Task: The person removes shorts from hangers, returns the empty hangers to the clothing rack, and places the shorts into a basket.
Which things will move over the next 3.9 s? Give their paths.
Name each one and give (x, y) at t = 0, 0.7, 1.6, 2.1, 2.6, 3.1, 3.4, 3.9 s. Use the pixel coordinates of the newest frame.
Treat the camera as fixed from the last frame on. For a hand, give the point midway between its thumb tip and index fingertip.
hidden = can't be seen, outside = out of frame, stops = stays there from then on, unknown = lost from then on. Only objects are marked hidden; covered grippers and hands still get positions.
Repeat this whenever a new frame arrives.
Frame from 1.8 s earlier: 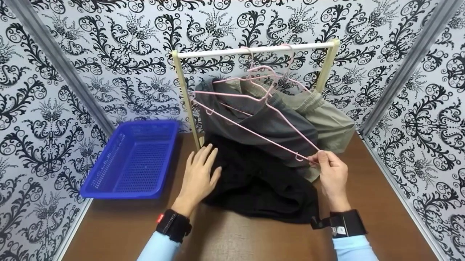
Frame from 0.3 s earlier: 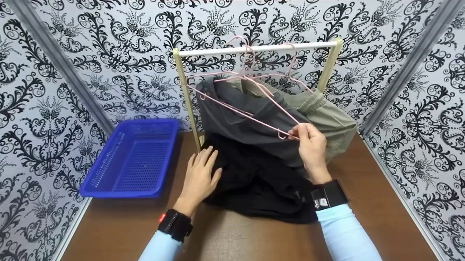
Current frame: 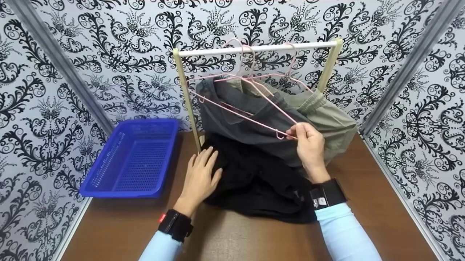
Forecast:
pink wire hanger: (241, 97) (239, 103) stops
left hand: (220, 162) (222, 164) (238, 168) (248, 170) (256, 171) (262, 175) (260, 175) (258, 178)
right hand: (295, 129) (290, 131) (295, 146) (301, 162) (301, 174) (301, 178) (299, 178) (297, 180)

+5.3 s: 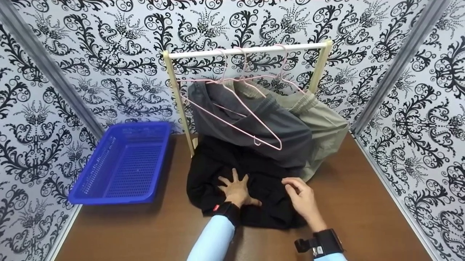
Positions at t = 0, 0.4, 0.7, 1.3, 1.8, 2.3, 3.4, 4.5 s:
black shorts: (244, 184) (242, 185) (240, 189) (238, 200) (237, 201) (234, 202) (224, 197) (209, 180)
left hand: (255, 191) (252, 193) (247, 198) (233, 199) (232, 195) (230, 196) (215, 184) (202, 169)
right hand: (285, 186) (282, 186) (281, 187) (277, 187) (279, 188) (276, 188) (271, 192) (264, 194)

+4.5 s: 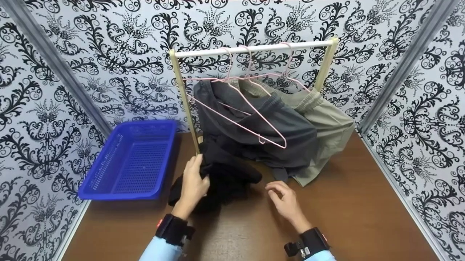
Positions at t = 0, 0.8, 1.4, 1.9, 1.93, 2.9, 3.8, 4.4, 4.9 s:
black shorts: (214, 178) (198, 154) (179, 142) (154, 138) (153, 138) (143, 146) (139, 165) stops
left hand: (207, 167) (185, 148) (164, 138) (139, 134) (138, 133) (123, 145) (138, 161) (154, 172) (163, 170)

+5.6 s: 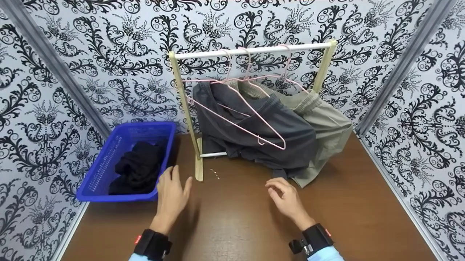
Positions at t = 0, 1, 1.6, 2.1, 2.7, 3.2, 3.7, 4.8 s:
left hand: (185, 173) (212, 168) (221, 164) (229, 160) (237, 159) (242, 160) (242, 162) (237, 165)
right hand: (269, 190) (283, 178) (290, 167) (293, 157) (298, 141) (302, 128) (301, 121) (296, 122)

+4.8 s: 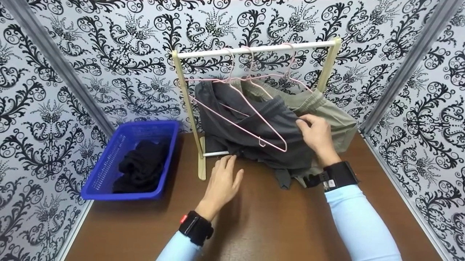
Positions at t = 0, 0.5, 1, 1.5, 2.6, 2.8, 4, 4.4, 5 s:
dark gray shorts: (256, 130) (257, 131) (258, 129) (261, 131) (264, 138) (263, 140) (264, 154) (264, 157) (264, 162)
pink wire hanger: (248, 96) (250, 95) (253, 92) (258, 93) (267, 104) (267, 106) (266, 130) (266, 135) (262, 146)
left hand: (240, 164) (238, 165) (239, 166) (237, 167) (236, 170) (235, 170) (235, 172) stops
right hand: (300, 122) (303, 121) (307, 119) (312, 122) (315, 137) (315, 139) (313, 161) (313, 166) (313, 173)

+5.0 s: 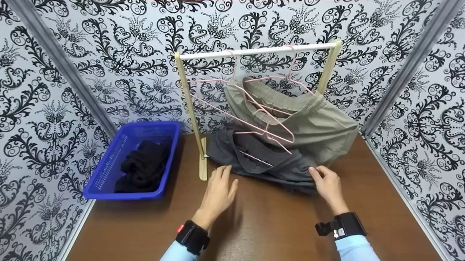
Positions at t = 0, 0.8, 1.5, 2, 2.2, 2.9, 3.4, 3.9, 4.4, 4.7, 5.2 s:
dark gray shorts: (264, 163) (264, 165) (259, 175) (257, 177) (256, 178) (257, 180) (256, 180) (257, 181) (259, 181) stops
pink wire hanger: (262, 147) (263, 149) (258, 162) (257, 165) (256, 168) (254, 173) (249, 175) (250, 179) (254, 180) (258, 180) (262, 179)
left hand: (235, 174) (233, 177) (231, 179) (228, 177) (226, 176) (222, 168) (221, 165) (221, 168) (221, 166) (223, 164) (225, 162)
right hand: (313, 174) (315, 182) (312, 190) (312, 194) (310, 196) (307, 200) (305, 203) (307, 203) (308, 200) (307, 199) (303, 200)

